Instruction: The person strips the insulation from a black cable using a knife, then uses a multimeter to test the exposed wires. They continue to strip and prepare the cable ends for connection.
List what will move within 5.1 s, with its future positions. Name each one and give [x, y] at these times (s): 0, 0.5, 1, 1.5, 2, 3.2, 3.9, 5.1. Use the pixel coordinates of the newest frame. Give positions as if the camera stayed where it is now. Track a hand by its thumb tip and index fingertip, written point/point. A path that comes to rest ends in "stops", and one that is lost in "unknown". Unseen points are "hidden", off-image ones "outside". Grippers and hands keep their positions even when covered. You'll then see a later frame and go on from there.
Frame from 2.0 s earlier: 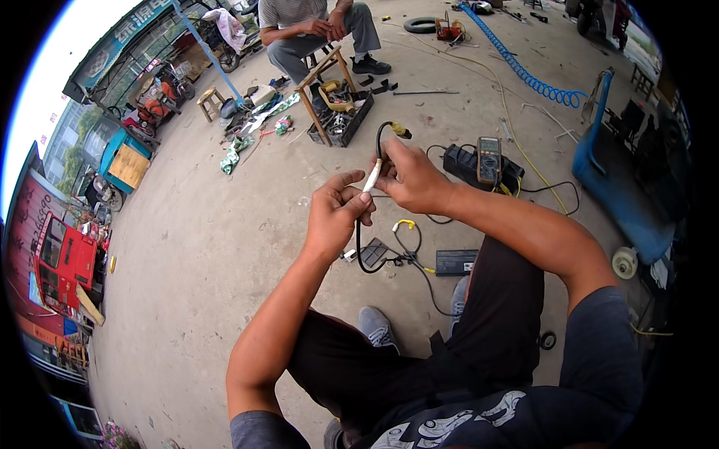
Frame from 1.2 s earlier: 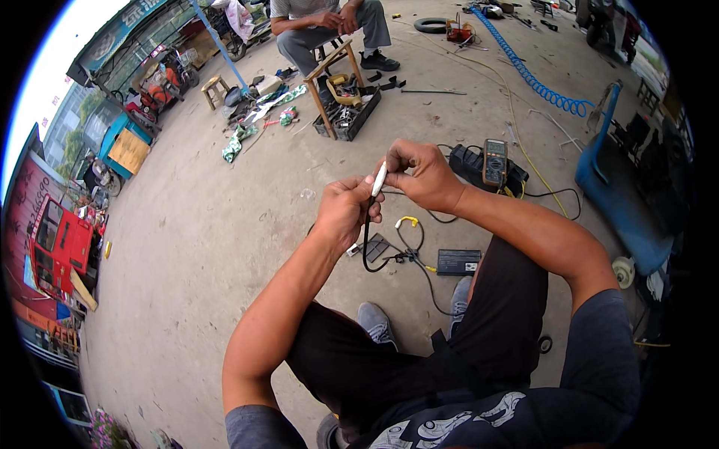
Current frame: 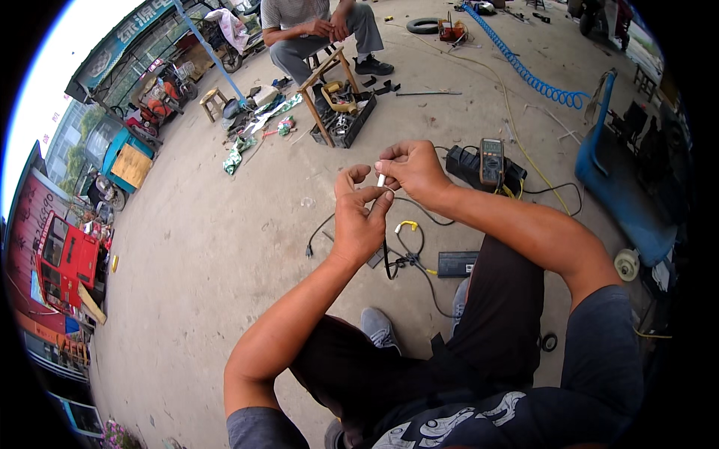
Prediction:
black charger cable with taped splice and yellow plug: [381, 193] [371, 192] [372, 198] [372, 205] [368, 205] [370, 196] [363, 200] [363, 208]
left hand: [390, 197]/[388, 190] [379, 189]/[367, 182] [381, 197]/[376, 189] [369, 186]/[376, 182] [366, 184]/[368, 182] [379, 194]/[381, 191] [357, 189]/[363, 190] [351, 184]/[358, 190]
right hand: [379, 163]/[381, 163] [377, 160]/[378, 160] [378, 174]/[382, 165] [377, 175]/[379, 164] [378, 175]/[383, 170] [377, 166]/[382, 161] [389, 160]/[372, 147] [376, 181]/[373, 174]

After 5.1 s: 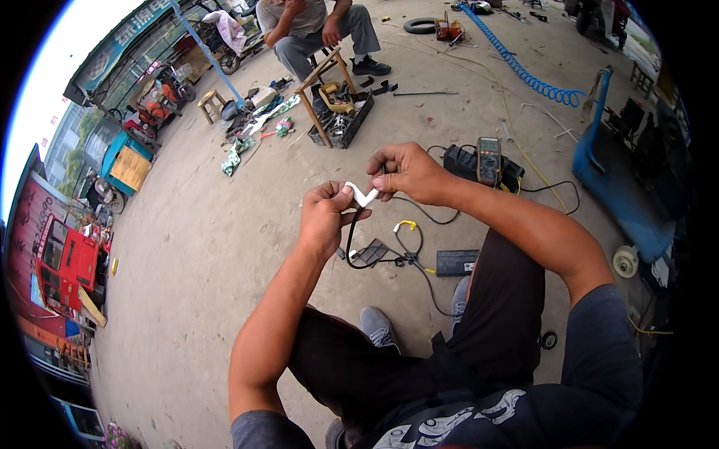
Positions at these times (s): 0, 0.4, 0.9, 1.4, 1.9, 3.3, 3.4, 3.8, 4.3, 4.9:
black charger cable with taped splice and yellow plug: [361, 208] [378, 194] [375, 191] [369, 203] [370, 209] [372, 206] [375, 208] [370, 204] [373, 208] [378, 203]
left hand: [349, 184]/[355, 189] [389, 199]/[388, 195] [353, 197]/[347, 186] [367, 194]/[389, 199] [350, 182]/[362, 187] [391, 206]/[392, 203] [393, 208]/[394, 205] [386, 206]/[392, 192] [369, 190]/[380, 186] [378, 189]/[379, 187]
right hand: [373, 180]/[370, 174] [376, 169]/[384, 167] [380, 155]/[387, 156] [373, 167]/[378, 163] [374, 178]/[380, 175] [370, 176]/[377, 170] [369, 179]/[378, 173] [372, 173]/[379, 169] [374, 173]/[380, 171] [376, 164]/[386, 162]

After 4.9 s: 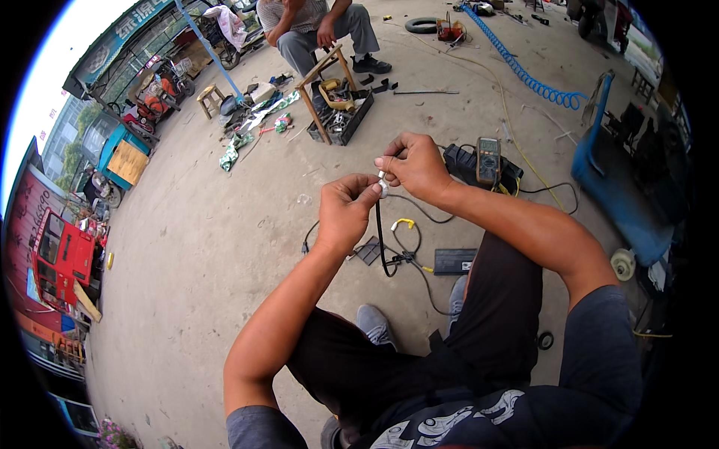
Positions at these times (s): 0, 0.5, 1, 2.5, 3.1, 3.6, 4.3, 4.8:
left hand: [379, 185]/[381, 184] [385, 189]/[379, 176] [384, 189]/[382, 191] [388, 195]/[389, 197] [383, 190]/[374, 192] [390, 193]/[390, 195] [363, 184]/[371, 176] [392, 198]/[388, 190]

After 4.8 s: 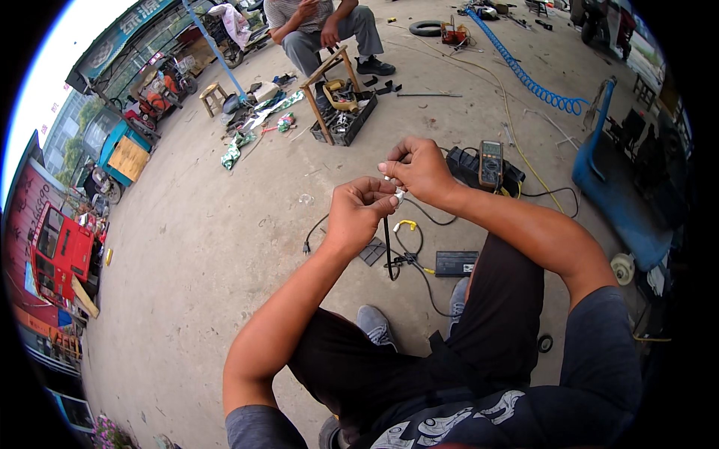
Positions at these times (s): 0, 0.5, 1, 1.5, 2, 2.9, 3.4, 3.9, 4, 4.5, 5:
black charger cable with taped splice and yellow plug: [386, 198] [380, 192] [383, 198] [376, 196] [383, 198] [391, 189] [385, 187] [378, 196] [378, 198] [370, 195] [365, 197]
left hand: [397, 198]/[393, 190] [386, 193]/[375, 184] [393, 196]/[395, 198] [393, 193]/[400, 190] [373, 184]/[371, 174] [411, 243]/[431, 216] [368, 184]/[370, 175] [375, 187]/[387, 189] [374, 187]/[385, 191] [372, 194]/[376, 197] [371, 194]/[371, 201]
right hand: [383, 164]/[392, 162] [381, 160]/[389, 158] [381, 167]/[389, 166] [378, 166]/[387, 166] [383, 166]/[391, 166] [389, 156]/[395, 158] [386, 155]/[393, 156] [387, 154]/[383, 162] [389, 153]/[381, 162] [387, 161]/[381, 161] [382, 170]/[381, 172]

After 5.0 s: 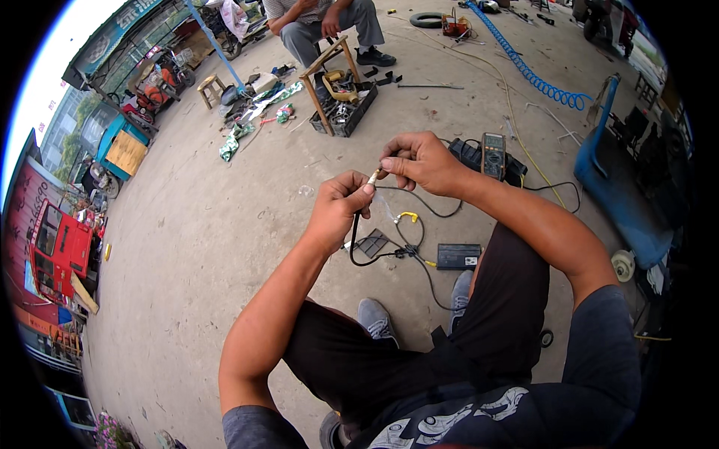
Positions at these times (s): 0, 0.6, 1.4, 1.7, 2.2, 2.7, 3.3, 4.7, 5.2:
black charger cable with taped splice and yellow plug: [367, 189] [378, 196] [383, 206] [382, 207] [380, 207] [381, 206] [351, 181] [340, 166] [326, 159]
left hand: [373, 185]/[373, 192] [379, 197]/[374, 205] [381, 215]/[373, 218] [380, 217]/[371, 219] [380, 219]/[371, 220] [379, 214]/[372, 217] [352, 183]/[354, 192] [338, 166]/[348, 167] [325, 162]/[327, 154]
right hand: [384, 161]/[383, 163] [394, 141]/[396, 134] [404, 144]/[395, 127] [400, 155]/[392, 144] [399, 158]/[391, 152] [398, 146]/[392, 141] [433, 122]/[432, 130] [449, 137]/[443, 132] [511, 130]/[505, 129]

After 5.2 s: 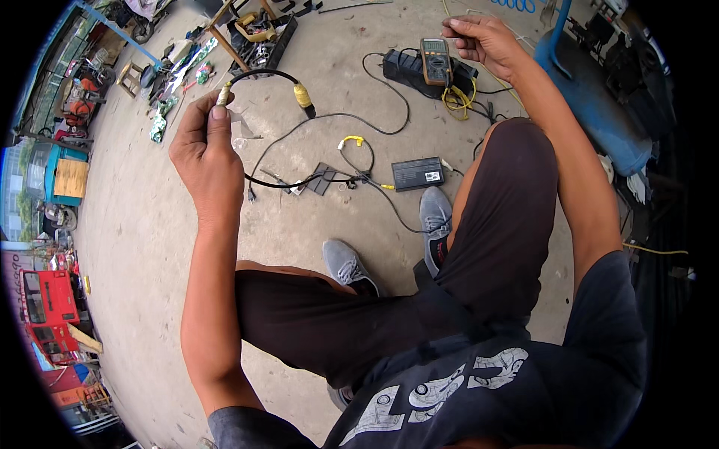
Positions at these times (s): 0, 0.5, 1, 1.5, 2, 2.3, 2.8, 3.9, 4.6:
black charger cable with taped splice and yellow plug: [222, 100] [184, 103] [201, 117] [232, 102] [232, 103] [237, 103] [250, 102] [259, 101] [260, 101]
black-handled scissors: hidden hidden [501, 242] [502, 235] [502, 231] [501, 201] [479, 83] [456, 82] [455, 82]
left hand: [221, 103]/[224, 94] [183, 108]/[191, 97] [201, 117]/[210, 109] [230, 106]/[237, 101] [231, 107]/[237, 102] [235, 107]/[241, 100] [245, 109]/[250, 102] [255, 110]/[259, 104] [256, 107]/[261, 101]
right hand: [453, 24]/[445, 25] [501, 182]/[500, 185] [514, 252]/[514, 255] [499, 258]/[506, 251] [491, 248]/[500, 247] [493, 205]/[498, 206] [470, 109]/[470, 101] [470, 115]/[470, 95] [471, 117]/[471, 98]

